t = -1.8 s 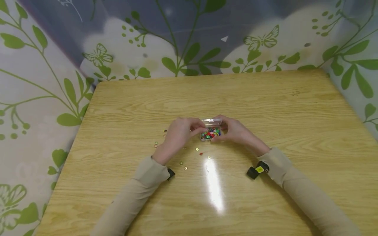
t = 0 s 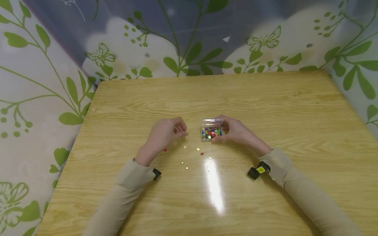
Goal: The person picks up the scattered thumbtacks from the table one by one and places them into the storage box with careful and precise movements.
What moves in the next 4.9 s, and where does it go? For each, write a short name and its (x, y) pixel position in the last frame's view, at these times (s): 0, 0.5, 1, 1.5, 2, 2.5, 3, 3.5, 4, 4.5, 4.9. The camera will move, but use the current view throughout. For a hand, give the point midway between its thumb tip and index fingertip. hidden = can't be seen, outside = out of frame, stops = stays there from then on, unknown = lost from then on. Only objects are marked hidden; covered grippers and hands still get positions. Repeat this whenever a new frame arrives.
gold thumbtack: (187, 133) (204, 129) hidden hidden hidden hidden hidden hidden hidden hidden hidden
dark green thumbtack: (166, 130) (166, 130) (166, 130) (166, 131) (168, 130) (171, 130) (199, 128) hidden hidden hidden hidden
purple thumbtack: (180, 125) (180, 125) (180, 125) (180, 125) (180, 125) (180, 125) (180, 125) (180, 125) (179, 125) (185, 124) (200, 126)
left hand: (186, 132) (203, 129) (176, 121) (168, 130) (169, 129) (171, 130) (197, 128) (195, 118) (181, 125) (184, 124) (200, 128)

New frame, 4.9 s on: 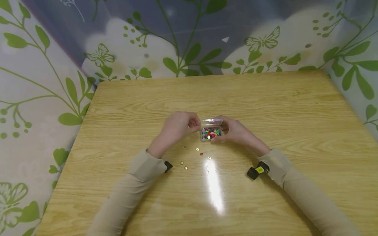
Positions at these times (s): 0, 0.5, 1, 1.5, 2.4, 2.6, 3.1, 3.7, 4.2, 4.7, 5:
blue thumbtack: (174, 128) (174, 128) (174, 128) (174, 128) (174, 128) (174, 128) (174, 131) (184, 131) (207, 127) hidden hidden
left hand: (199, 128) (201, 119) (187, 126) (189, 128) (194, 118) (182, 120) (176, 130) (184, 131) (206, 128) (188, 118) (173, 126)

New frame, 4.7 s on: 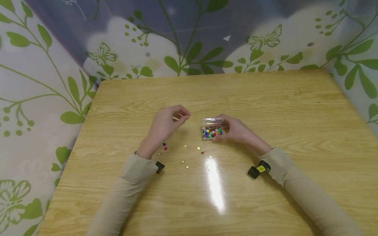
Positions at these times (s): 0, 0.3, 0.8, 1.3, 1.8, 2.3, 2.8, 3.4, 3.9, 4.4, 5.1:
left hand: (189, 117) (174, 125) (167, 134) (173, 126) (202, 128) (201, 127) (171, 134) (176, 128) (191, 126) (205, 127) (165, 135)

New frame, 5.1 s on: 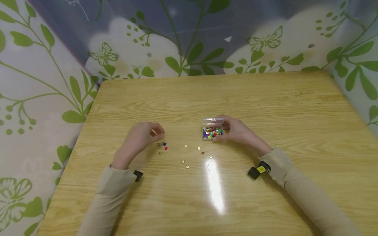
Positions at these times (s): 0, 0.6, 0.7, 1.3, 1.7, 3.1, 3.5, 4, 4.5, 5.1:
gold thumbtack: (169, 135) (169, 135) (169, 135) (169, 135) (176, 125) hidden hidden hidden hidden hidden
dark blue thumbtack: (165, 144) (165, 144) (165, 144) (165, 144) (165, 144) (165, 144) (165, 144) (169, 133) (198, 128) hidden
left hand: (165, 135) (159, 143) (160, 142) (170, 134) (177, 125) (170, 132) (166, 143) (170, 133) (196, 127) (188, 123)

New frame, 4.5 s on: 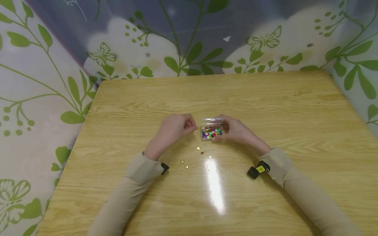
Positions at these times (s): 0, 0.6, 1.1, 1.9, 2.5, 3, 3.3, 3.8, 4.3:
gold thumbtack: (160, 147) (160, 147) (160, 147) (160, 147) (160, 147) (160, 147) (160, 147) (159, 140) (182, 133)
left hand: (195, 128) (187, 124) (163, 142) (175, 133) (203, 127) (172, 134) (162, 145) (161, 139) (183, 133)

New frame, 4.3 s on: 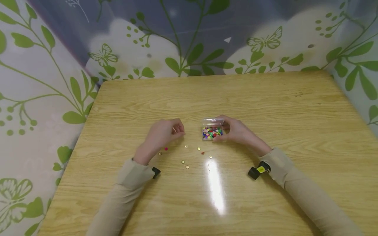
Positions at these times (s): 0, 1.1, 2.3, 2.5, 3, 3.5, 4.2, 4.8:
silvery thumbtack: (160, 153) (160, 153) (189, 133) (202, 128) hidden hidden hidden hidden
pink thumbtack: (166, 149) (166, 149) (166, 149) (166, 149) (166, 149) (166, 149) (182, 139) (208, 127)
left hand: (184, 133) (172, 138) (188, 133) (201, 128) (192, 126) (171, 144) (181, 138) (205, 127)

